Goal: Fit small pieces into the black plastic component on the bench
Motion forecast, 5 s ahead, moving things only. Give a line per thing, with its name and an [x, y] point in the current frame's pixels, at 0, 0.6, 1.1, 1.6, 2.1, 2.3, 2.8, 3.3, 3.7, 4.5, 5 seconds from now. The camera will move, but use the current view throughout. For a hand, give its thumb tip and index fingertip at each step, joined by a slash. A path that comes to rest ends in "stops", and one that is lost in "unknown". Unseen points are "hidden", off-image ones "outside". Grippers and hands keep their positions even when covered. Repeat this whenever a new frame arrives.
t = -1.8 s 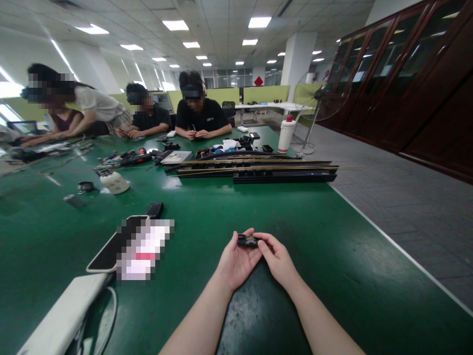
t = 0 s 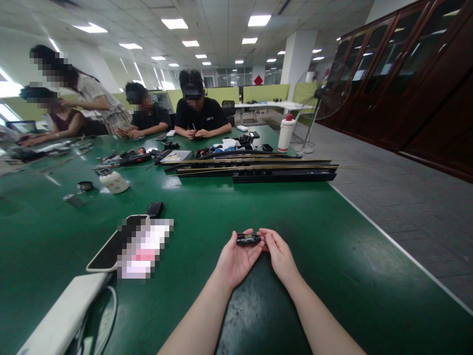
small gray metal piece: [250, 237] [252, 239] [254, 237] [262, 232] [267, 230] [269, 229] [271, 228] [272, 227] [272, 227] [259, 234] [256, 235]
right hand: [267, 233]/[259, 231] [254, 249]/[251, 239] [256, 244]/[255, 236] [263, 237]/[265, 232] [271, 233]/[272, 226] [272, 232]/[273, 225] [274, 231]/[275, 225] [275, 231]/[275, 225] [274, 231]/[275, 225] [262, 239]/[263, 229] [254, 251]/[251, 240]

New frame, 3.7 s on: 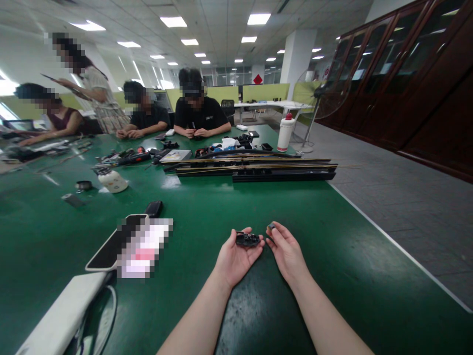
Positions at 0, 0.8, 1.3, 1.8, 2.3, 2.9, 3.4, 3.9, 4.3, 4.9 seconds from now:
small gray metal piece: [271, 226] [259, 232] [255, 234] [252, 236] [248, 237] stops
right hand: [274, 230]/[274, 224] [261, 237]/[263, 228] [253, 250]/[250, 239] [254, 252]/[251, 238] [254, 250]/[253, 232] stops

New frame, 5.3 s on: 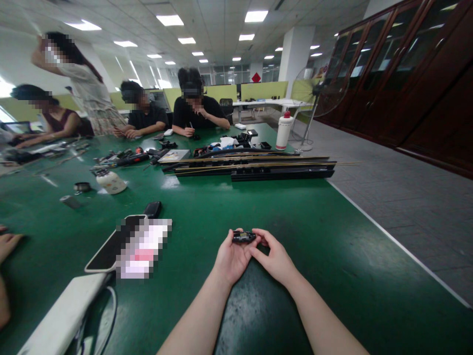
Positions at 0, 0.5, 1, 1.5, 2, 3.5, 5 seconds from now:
small gray metal piece: [244, 235] [244, 235] [245, 235] [248, 237] [250, 238] [255, 234] [268, 228]
right hand: [252, 249]/[252, 231] [252, 248]/[251, 232] [253, 247]/[251, 233] [252, 248]/[250, 235] [253, 249]/[249, 238] [258, 238]/[258, 231] [271, 229]/[271, 224]

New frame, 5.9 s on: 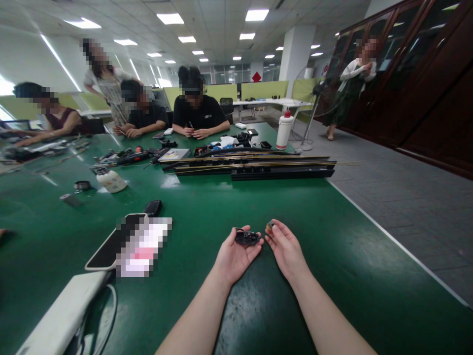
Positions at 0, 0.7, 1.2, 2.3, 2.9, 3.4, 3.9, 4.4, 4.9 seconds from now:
black plastic component: [248, 238] [247, 237] [247, 240] [247, 241] [245, 230] stops
small gray metal piece: [271, 225] [271, 224] [267, 225] hidden hidden [244, 227] [244, 226] [245, 228] hidden
left hand: [238, 227]/[250, 228] [237, 227]/[248, 229] [238, 228]/[247, 230] [238, 229]/[244, 232] [235, 218]/[244, 223] [232, 218]/[242, 220] [234, 217]/[242, 221] stops
right hand: [273, 227]/[274, 222] [273, 226]/[273, 222] [268, 229]/[269, 222] [252, 245]/[244, 241] [251, 236]/[244, 224] [250, 231]/[244, 224] [249, 231]/[241, 224] [249, 232]/[241, 225] [250, 236]/[243, 229]

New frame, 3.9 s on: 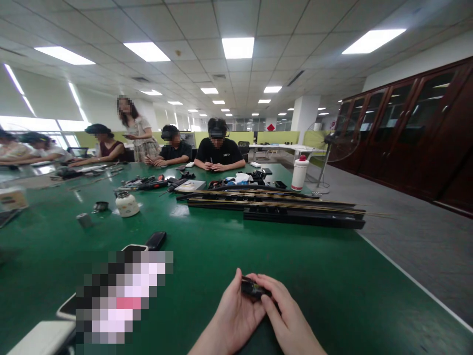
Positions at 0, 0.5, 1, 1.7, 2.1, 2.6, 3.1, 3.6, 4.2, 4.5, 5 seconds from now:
small gray metal piece: [256, 285] [257, 288] hidden hidden [261, 288] [269, 280] [276, 275] [282, 271] [282, 271] [281, 272] [272, 276]
right hand: [262, 296]/[253, 281] [263, 297]/[253, 283] [263, 303]/[254, 290] [261, 302]/[255, 291] [264, 292]/[259, 281] [272, 283]/[270, 273] [283, 276]/[279, 269] [287, 275]/[283, 268] [287, 273]/[284, 268] [285, 272]/[282, 268] [274, 279]/[273, 271]

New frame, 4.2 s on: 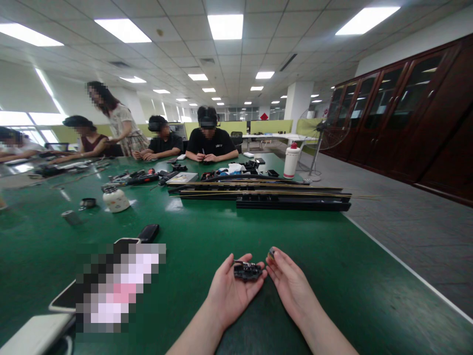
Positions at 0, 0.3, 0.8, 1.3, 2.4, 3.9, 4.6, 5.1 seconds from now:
small gray metal piece: [271, 251] [270, 253] [262, 257] hidden hidden [250, 269] [250, 269] [255, 267]
left hand: [236, 253]/[251, 257] [236, 253]/[251, 257] [237, 254]/[250, 257] [238, 255]/[248, 257] [229, 267]/[239, 259] [245, 288]/[246, 267] stops
right hand: [275, 253]/[273, 249] [273, 253]/[271, 250] [264, 260]/[263, 253] [252, 282]/[246, 270] [259, 289]/[251, 266] [254, 286]/[250, 276] [255, 280]/[251, 272] [258, 271]/[255, 265]

